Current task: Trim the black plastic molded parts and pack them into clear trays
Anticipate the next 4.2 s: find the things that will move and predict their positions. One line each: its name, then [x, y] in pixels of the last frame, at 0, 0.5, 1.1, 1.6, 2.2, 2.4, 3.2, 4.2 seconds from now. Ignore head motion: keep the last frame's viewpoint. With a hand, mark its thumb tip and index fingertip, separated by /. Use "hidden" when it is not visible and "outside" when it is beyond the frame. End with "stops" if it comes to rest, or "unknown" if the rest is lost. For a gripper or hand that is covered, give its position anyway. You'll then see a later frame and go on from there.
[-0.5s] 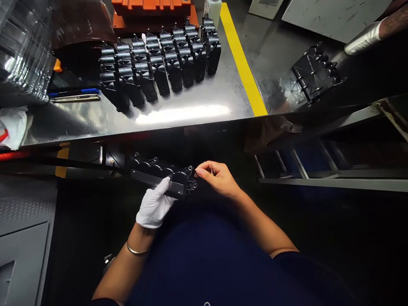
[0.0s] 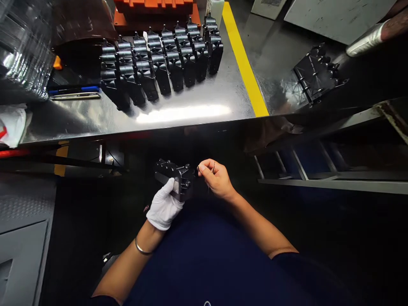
black plastic molded part: [175, 178] [174, 184] [169, 180] [174, 185] [183, 191] [175, 185] [169, 177] [170, 182]
slim metal trimming knife: [208, 170] [209, 171] [211, 172] [216, 162] [222, 169] [223, 186] [193, 171] [199, 178]
left hand: [176, 179]/[173, 177] [178, 198]/[182, 186] [174, 184]/[173, 169] [169, 183]/[176, 171] [181, 191]/[186, 183] [171, 184]/[176, 175] [167, 182]/[174, 166] [170, 184]/[179, 171]
right hand: [200, 165]/[200, 172] [202, 208]/[205, 193] [186, 192]/[201, 182] [193, 174]/[201, 174] [205, 191]/[216, 192] [217, 202]/[223, 205] [191, 173]/[186, 180] [197, 181]/[193, 185]

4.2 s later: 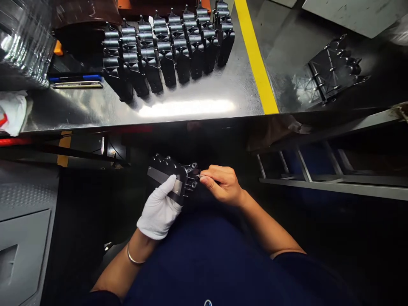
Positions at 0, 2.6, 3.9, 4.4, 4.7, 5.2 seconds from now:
black plastic molded part: [172, 178] [155, 176] [152, 178] [173, 180] stops
slim metal trimming knife: [203, 176] [221, 169] [219, 180] [235, 175] [231, 172] [229, 172]
left hand: [172, 180]/[182, 167] [175, 182]/[168, 174] [178, 179]/[173, 170] [186, 185]/[187, 177] stops
right hand: [201, 178]/[197, 182] [205, 164]/[202, 159] [196, 174]/[197, 183] [212, 206]/[225, 205] [204, 193]/[214, 192] [202, 192]/[215, 191]

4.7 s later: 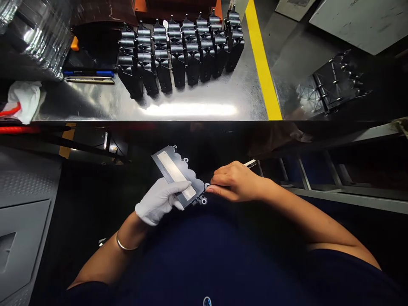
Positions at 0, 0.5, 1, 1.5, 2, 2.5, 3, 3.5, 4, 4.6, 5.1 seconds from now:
black plastic molded part: [178, 176] [177, 175] [183, 177] [183, 177] [183, 176] [201, 176] [193, 199] [193, 204] [187, 200] stops
slim metal trimming knife: [235, 173] [233, 173] [233, 177] [232, 172] [233, 171] [227, 183] [210, 164] [220, 176] [207, 191] [206, 187] [210, 181]
left hand: [190, 180]/[193, 176] [190, 181]/[191, 175] [194, 181]/[196, 181] [191, 181]/[192, 183] [192, 179]/[193, 183] [186, 173]/[190, 174] [192, 181]/[194, 180] [193, 185]/[196, 183] [187, 183]/[185, 186] stops
right hand: [208, 191]/[216, 191] [206, 190]/[217, 190] [213, 200]/[225, 199] [203, 203]/[218, 189] [204, 202]/[223, 190] [202, 194]/[199, 168] [206, 169]/[199, 163] [202, 178]/[192, 174] [203, 191]/[191, 181] [204, 189]/[192, 182] [205, 182]/[196, 180]

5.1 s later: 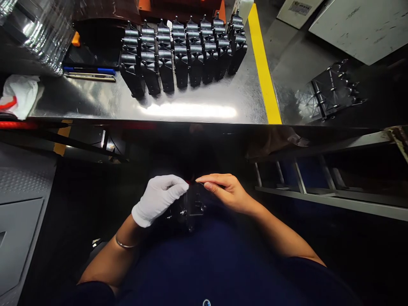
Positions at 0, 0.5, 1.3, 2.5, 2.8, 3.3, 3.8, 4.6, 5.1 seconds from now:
black plastic molded part: [189, 203] [189, 197] [190, 197] [189, 197] [189, 197] [192, 203] [190, 194] [182, 188] [182, 189]
slim metal trimming knife: [210, 183] [208, 182] [208, 186] [220, 185] [220, 185] [214, 195] [222, 183] [221, 175] [220, 176]
left hand: [187, 185]/[187, 190] [184, 180]/[184, 185] [186, 180]/[185, 185] [187, 177]/[183, 185] [187, 178]/[183, 185] [190, 186]/[186, 190] [186, 176]/[182, 184] [183, 161]/[184, 175] [182, 161]/[184, 176]
right hand: [205, 183]/[196, 182] [204, 183]/[199, 189] [204, 188]/[199, 194] [207, 189]/[205, 197] [206, 190]/[205, 197] [211, 213]/[212, 209] [199, 206]/[210, 195] [207, 175]/[205, 178] [205, 174]/[202, 177]

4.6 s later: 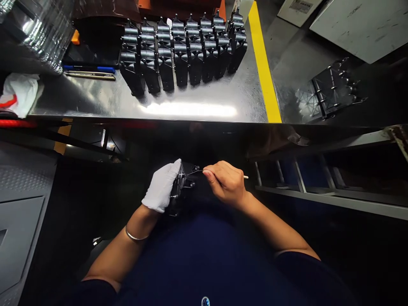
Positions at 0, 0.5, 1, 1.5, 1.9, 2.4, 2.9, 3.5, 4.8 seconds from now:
slim metal trimming knife: [221, 173] [220, 175] [219, 176] [221, 180] [221, 181] [220, 183] [215, 197] [216, 185] [222, 176]
right hand: [207, 173]/[204, 176] [204, 173]/[202, 175] [202, 177]/[201, 184] [205, 182]/[205, 190] [207, 182]/[206, 189] [205, 185]/[206, 193] [204, 206]/[202, 194] [208, 184]/[205, 188] [212, 177]/[204, 176]

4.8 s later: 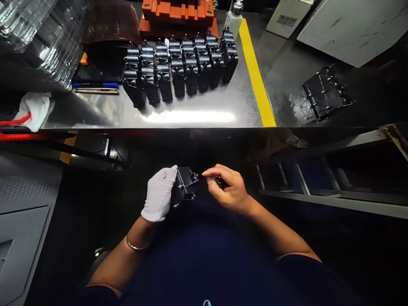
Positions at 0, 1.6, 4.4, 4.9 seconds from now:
red air blow gun: [14, 134] [14, 134] [78, 198] [85, 138]
left hand: [178, 165]/[179, 177] [178, 168]/[175, 179] [107, 189]/[111, 187] [148, 138]/[142, 125]
right hand: [209, 181]/[202, 180] [193, 210]/[213, 201] [150, 136]/[151, 139] [129, 155]/[117, 123]

